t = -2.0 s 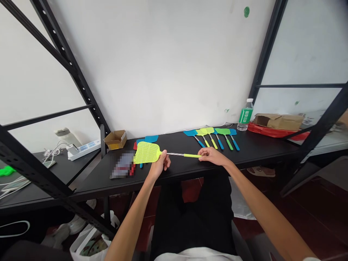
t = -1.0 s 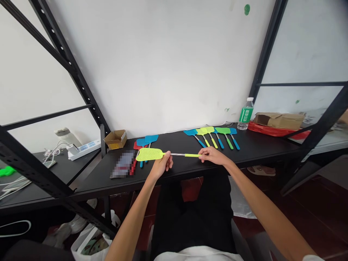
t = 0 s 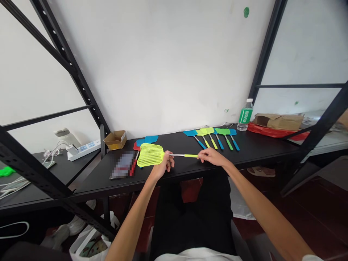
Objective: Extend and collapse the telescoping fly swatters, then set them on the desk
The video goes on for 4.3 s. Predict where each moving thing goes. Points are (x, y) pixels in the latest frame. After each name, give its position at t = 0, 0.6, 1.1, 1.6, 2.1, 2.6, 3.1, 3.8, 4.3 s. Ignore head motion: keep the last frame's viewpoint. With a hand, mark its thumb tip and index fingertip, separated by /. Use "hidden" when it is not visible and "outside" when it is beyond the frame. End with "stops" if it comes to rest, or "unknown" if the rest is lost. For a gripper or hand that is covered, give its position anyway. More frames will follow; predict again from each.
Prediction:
yellow-green telescoping fly swatter: (170, 154) (170, 154) (170, 153) (177, 148) (190, 138) (191, 138) (189, 139) stops
left hand: (168, 152)/(173, 158) (168, 151)/(173, 157) (169, 152)/(175, 158) (171, 153)/(176, 158) (173, 155)/(177, 159) stops
right hand: (198, 156)/(201, 163) (198, 159)/(198, 158) (198, 154)/(200, 161) (205, 143)/(204, 149) (211, 139)/(212, 141) (205, 144)/(204, 142) (204, 147)/(201, 145) (202, 149)/(199, 149) (199, 150)/(197, 153)

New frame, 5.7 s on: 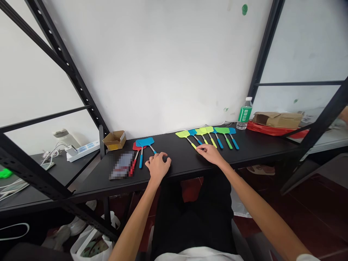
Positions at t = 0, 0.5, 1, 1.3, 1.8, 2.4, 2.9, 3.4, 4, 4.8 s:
blue telescoping fly swatter: (152, 148) (168, 150) (175, 150) (174, 147) (172, 147) (178, 144) (185, 147) (186, 148) (187, 150) (187, 151)
left hand: (168, 159)/(167, 157) (171, 160)/(172, 162) (170, 161)/(171, 157) (169, 159)/(170, 154) (168, 158)/(170, 151) (170, 158)/(173, 152) (173, 161)/(177, 157) (174, 162)/(177, 157) (176, 160)/(177, 159) (177, 160)/(178, 160)
right hand: (198, 150)/(196, 151) (198, 150)/(196, 151) (198, 149)/(196, 151) (198, 150)/(196, 151) (198, 150)/(196, 152) (199, 148)/(197, 142) (199, 147)/(201, 136) (201, 147)/(203, 135) (201, 146)/(204, 139) (202, 144)/(203, 139)

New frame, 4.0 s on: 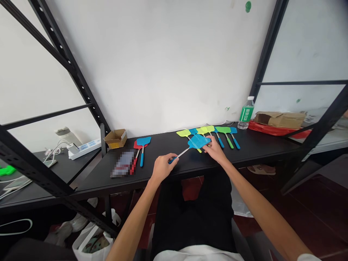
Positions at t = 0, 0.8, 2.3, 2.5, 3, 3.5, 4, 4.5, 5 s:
blue telescoping fly swatter: (188, 149) (188, 149) (179, 144) (178, 143) (177, 143) (179, 143) (179, 143) (178, 140) (186, 145)
left hand: (177, 158)/(178, 158) (178, 159)/(179, 159) (172, 154)/(173, 157) (171, 154)/(172, 156) (171, 154)/(171, 156) (171, 154)/(172, 155) (171, 155)/(171, 155) (172, 152)/(173, 154) (176, 156)/(177, 159)
right hand: (202, 145)/(205, 139) (203, 143)/(204, 138) (200, 144)/(198, 140) (197, 146)/(196, 141) (197, 149)/(195, 143) (197, 148)/(196, 141) (198, 147)/(196, 144) (195, 149)/(192, 153) (199, 146)/(202, 134)

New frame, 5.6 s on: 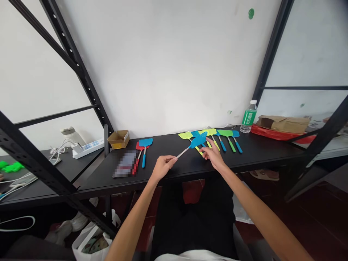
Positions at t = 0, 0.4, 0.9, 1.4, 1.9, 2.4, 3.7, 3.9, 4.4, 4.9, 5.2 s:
blue telescoping fly swatter: (188, 149) (181, 144) (183, 144) (183, 146) (182, 144) (191, 151) (197, 157) (196, 157) (197, 156) (194, 158) (196, 160)
left hand: (177, 158)/(178, 162) (172, 155)/(174, 159) (173, 155)/(176, 159) (173, 156)/(174, 162) (173, 154)/(175, 159) (180, 161)/(181, 161) (191, 169)/(188, 176) (190, 168)/(190, 176) (190, 165)/(190, 176) (193, 169)/(185, 178) (194, 170)/(186, 180)
right hand: (203, 148)/(205, 138) (202, 151)/(198, 145) (200, 151)/(197, 144) (202, 150)/(202, 140) (200, 149)/(197, 145) (196, 150)/(193, 150) (196, 151)/(197, 156) (197, 150)/(197, 155) (198, 149)/(198, 153) (195, 153)/(198, 160) (195, 153)/(198, 160)

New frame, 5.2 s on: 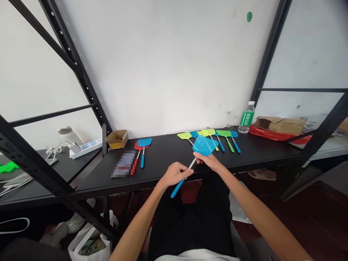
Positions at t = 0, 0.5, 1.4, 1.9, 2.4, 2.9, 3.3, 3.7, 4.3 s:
blue telescoping fly swatter: (195, 159) (195, 159) (196, 158) (196, 158) (196, 158) (196, 158) (197, 153) (191, 156) (190, 157)
left hand: (193, 170)/(185, 180) (193, 168)/(185, 181) (192, 167)/(186, 181) (192, 168)/(184, 179) (192, 170)/(182, 178) (192, 170)/(181, 178) (184, 162)/(187, 170) (191, 167)/(191, 170) (187, 160)/(191, 170)
right hand: (194, 153)/(197, 160) (195, 152)/(200, 159) (196, 151)/(202, 157) (195, 151)/(202, 158) (195, 150)/(202, 157) (196, 149)/(203, 156) (200, 145)/(205, 152) (193, 149)/(196, 156) (193, 151)/(195, 157)

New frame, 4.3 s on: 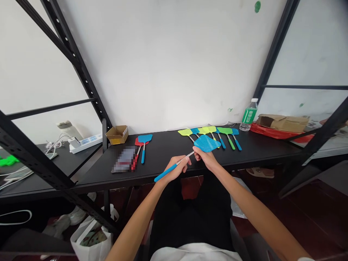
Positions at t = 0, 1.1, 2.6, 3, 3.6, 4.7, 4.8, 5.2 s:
blue telescoping fly swatter: (191, 153) (201, 146) stops
left hand: (188, 156)/(191, 166) (171, 150)/(169, 148) (170, 148)/(171, 154) (167, 147)/(163, 158) (168, 146)/(168, 148) (170, 148)/(169, 154) (168, 147)/(165, 157) (167, 146)/(168, 149)
right hand: (194, 147)/(196, 154) (202, 140)/(208, 151) (204, 140)/(210, 149) (202, 140)/(209, 150) (204, 139)/(210, 149) stops

